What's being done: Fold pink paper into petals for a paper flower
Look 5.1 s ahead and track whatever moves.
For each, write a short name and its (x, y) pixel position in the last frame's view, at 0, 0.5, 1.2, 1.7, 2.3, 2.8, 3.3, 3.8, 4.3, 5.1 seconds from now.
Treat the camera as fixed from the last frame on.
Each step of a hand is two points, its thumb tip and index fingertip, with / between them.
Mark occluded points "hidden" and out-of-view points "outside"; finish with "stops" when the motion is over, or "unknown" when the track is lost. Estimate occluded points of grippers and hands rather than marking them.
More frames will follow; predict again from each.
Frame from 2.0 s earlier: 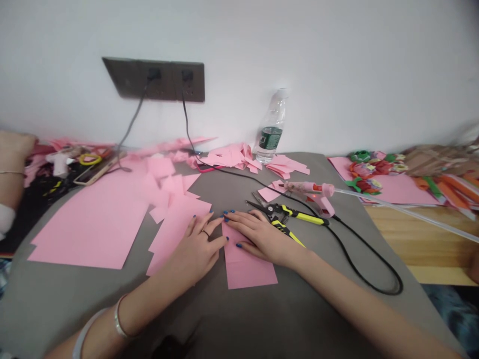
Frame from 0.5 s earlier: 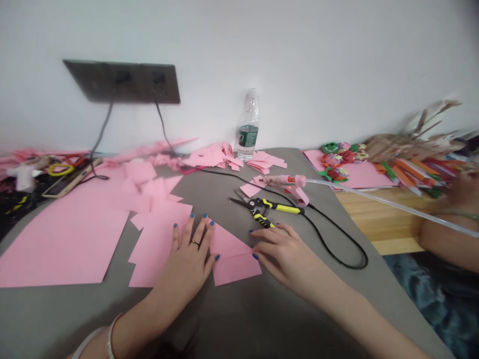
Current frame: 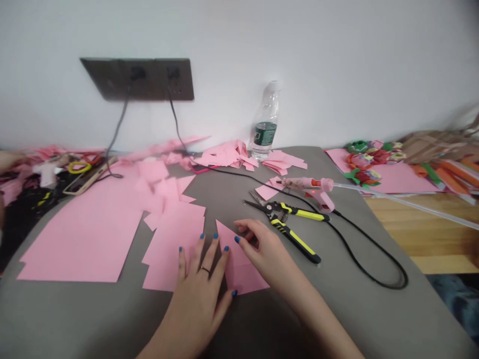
pink paper sheet: (239, 265) (241, 276) (242, 309) (244, 318) (239, 309) (240, 308) (239, 314) (237, 316) (238, 320) (233, 319)
left hand: (220, 279)/(228, 250) (217, 268)/(216, 245) (234, 277)/(218, 303) (233, 284)/(219, 312) (233, 277)/(234, 290) (231, 271)/(243, 284) (230, 275)/(232, 303) (229, 277)/(227, 307) (229, 284)/(229, 313) (225, 284)/(227, 308)
right hand: (241, 239)/(233, 227) (228, 235)/(229, 245) (239, 245)/(246, 263) (243, 248)/(255, 271) (243, 250)/(253, 269) (242, 251)/(257, 270) (248, 246)/(254, 259) (256, 247)/(249, 257) (261, 257)/(255, 259) (245, 261)/(256, 275)

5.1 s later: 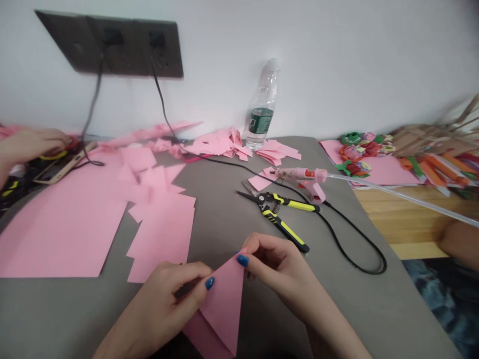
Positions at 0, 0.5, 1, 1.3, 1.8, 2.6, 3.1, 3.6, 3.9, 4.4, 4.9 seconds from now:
pink paper sheet: (220, 313) (218, 322) (218, 327) (218, 328) (216, 328) (212, 299) (213, 272) (217, 257) (223, 273) (224, 290) (229, 289)
left hand: (213, 278)/(215, 300) (229, 262)/(229, 286) (228, 271)/(215, 293) (228, 272)/(215, 295) (226, 270)/(210, 292) (206, 236)/(204, 255) (208, 237)/(200, 243) (211, 255)/(207, 258) (198, 263)/(206, 271) (217, 266)/(219, 274) (218, 261)/(212, 286)
right hand: (234, 255)/(245, 268) (232, 258)/(235, 266) (233, 261)/(244, 279) (236, 259)/(242, 277) (243, 254)/(242, 275) (220, 281)/(238, 290) (226, 262)/(241, 271) (234, 253)/(242, 261) (246, 251)/(236, 257) (241, 260)/(233, 245) (225, 256)/(232, 259)

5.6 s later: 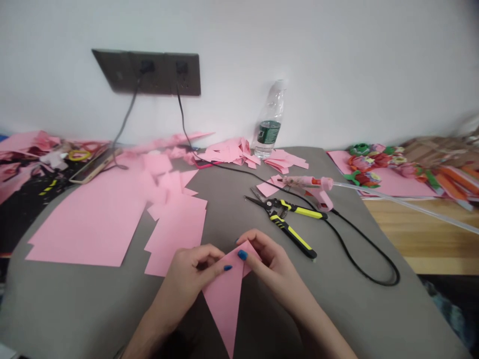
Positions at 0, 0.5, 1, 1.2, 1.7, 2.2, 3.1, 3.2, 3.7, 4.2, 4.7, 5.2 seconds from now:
pink paper sheet: (228, 292) (223, 296) (228, 297) (226, 295) (219, 302) (228, 290) (227, 291) (223, 291) (222, 279) (231, 282) (240, 263) (232, 266)
left hand: (229, 260)/(227, 270) (231, 261)/(233, 268) (227, 262)/(230, 277) (225, 263)/(227, 279) (216, 272)/(211, 288) (215, 268)/(206, 282) (225, 264)/(225, 282) (225, 265)/(227, 282) (214, 261)/(218, 274) (204, 272)/(196, 280) (240, 277)/(240, 235) (224, 261)/(215, 240)
right hand: (239, 246)/(242, 254) (237, 247)/(246, 264) (237, 252)/(241, 263) (235, 259)/(235, 264) (246, 261)/(245, 268) (243, 245)/(252, 264) (239, 260)/(233, 265) (240, 263)/(235, 268) (255, 245)/(250, 242) (252, 248)/(255, 263) (244, 244)/(240, 249) (240, 265)/(239, 242)

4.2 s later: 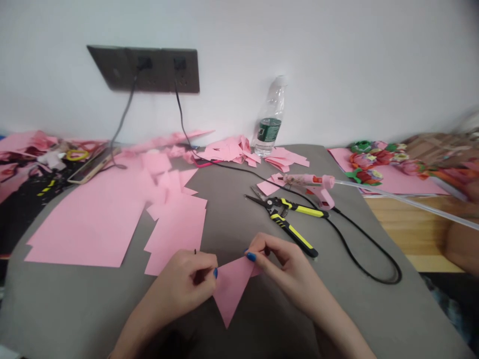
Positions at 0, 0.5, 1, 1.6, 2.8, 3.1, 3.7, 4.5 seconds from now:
pink paper sheet: (231, 283) (241, 264) (232, 267) (244, 269) (179, 195) stops
pink paper sheet: (177, 224) (177, 224) (177, 224) (177, 224) (177, 236) (178, 233) (177, 235) (185, 285)
left hand: (204, 272)/(196, 280) (240, 277)/(241, 235) (224, 261)/(215, 240) (224, 255)/(228, 255) (166, 233)/(158, 217) (168, 237)/(152, 211) (168, 240)/(155, 231) (171, 276)/(156, 294)
right hand: (252, 248)/(256, 263) (245, 244)/(241, 249) (240, 265)/(240, 242) (245, 244)/(247, 255) (255, 274)/(240, 263) unknown

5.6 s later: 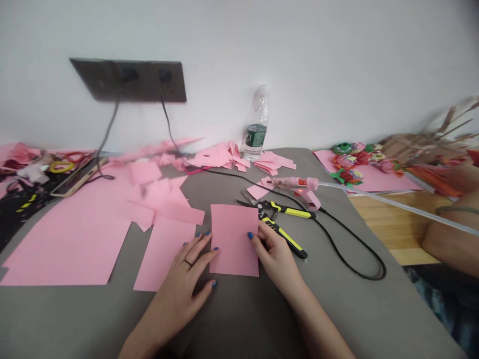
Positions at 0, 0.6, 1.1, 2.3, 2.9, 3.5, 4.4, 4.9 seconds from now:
pink paper sheet: (234, 239) (234, 262) (231, 266) stops
left hand: (203, 275)/(218, 250) (209, 273)/(218, 246) (210, 269)/(211, 238) (215, 269)/(214, 240) (214, 271)/(213, 241) (213, 272)/(214, 243) (213, 275)/(216, 246) (222, 265)/(216, 241)
right hand: (249, 233)/(239, 223) (249, 253)/(223, 243) (245, 266)/(221, 252) (243, 270)/(221, 257) stops

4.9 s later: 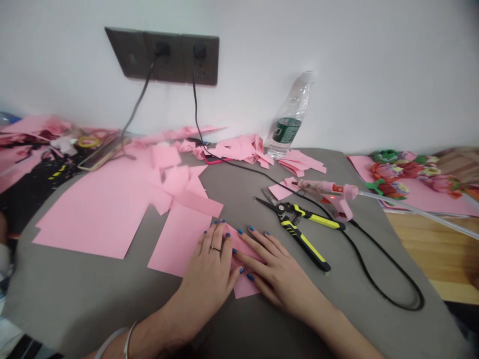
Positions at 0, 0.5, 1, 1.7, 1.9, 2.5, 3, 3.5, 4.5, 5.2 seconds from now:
left hand: (234, 260)/(230, 235) (232, 262)/(230, 238) (231, 257)/(228, 234) (212, 254)/(225, 231) (211, 253)/(226, 239) (219, 252)/(227, 232) (224, 259)/(226, 233) stops
right hand: (254, 268)/(233, 254) (254, 268)/(232, 253) (254, 268)/(233, 254) (253, 268)/(232, 253) (253, 268)/(231, 253) (253, 269)/(231, 253) (253, 269)/(232, 254) (254, 270)/(232, 255) (285, 284)/(262, 264) (287, 269)/(271, 262)

